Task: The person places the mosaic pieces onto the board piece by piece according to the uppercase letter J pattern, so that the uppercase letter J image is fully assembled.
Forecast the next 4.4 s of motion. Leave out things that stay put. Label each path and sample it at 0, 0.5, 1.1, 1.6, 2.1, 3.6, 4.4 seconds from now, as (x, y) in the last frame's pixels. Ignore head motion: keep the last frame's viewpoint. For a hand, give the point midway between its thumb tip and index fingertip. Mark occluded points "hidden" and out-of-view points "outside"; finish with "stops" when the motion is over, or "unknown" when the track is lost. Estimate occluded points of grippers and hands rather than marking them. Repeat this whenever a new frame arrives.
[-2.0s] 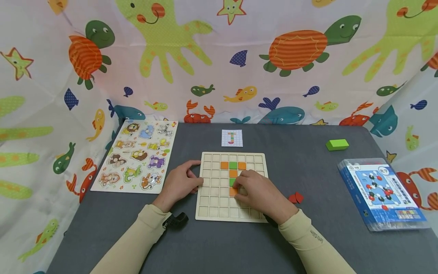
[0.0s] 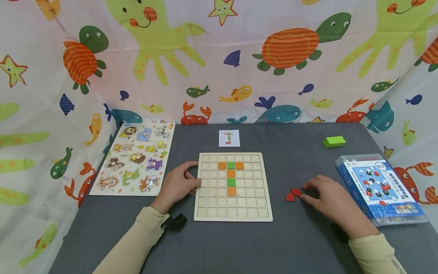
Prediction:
red quarter-circle mosaic piece: (296, 192) (285, 183) (273, 182) (236, 196) (231, 201) stops
right hand: (301, 194) (288, 184) (273, 184) (239, 197) (234, 202) (235, 199) (273, 200)

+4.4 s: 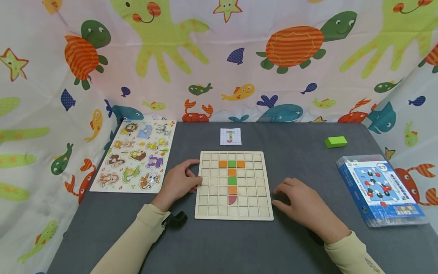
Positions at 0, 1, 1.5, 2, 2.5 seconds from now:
red quarter-circle mosaic piece: hidden (286, 196) (284, 195) (241, 192) (219, 197)
right hand: (274, 199) (286, 198) (285, 197) (245, 195) (224, 198)

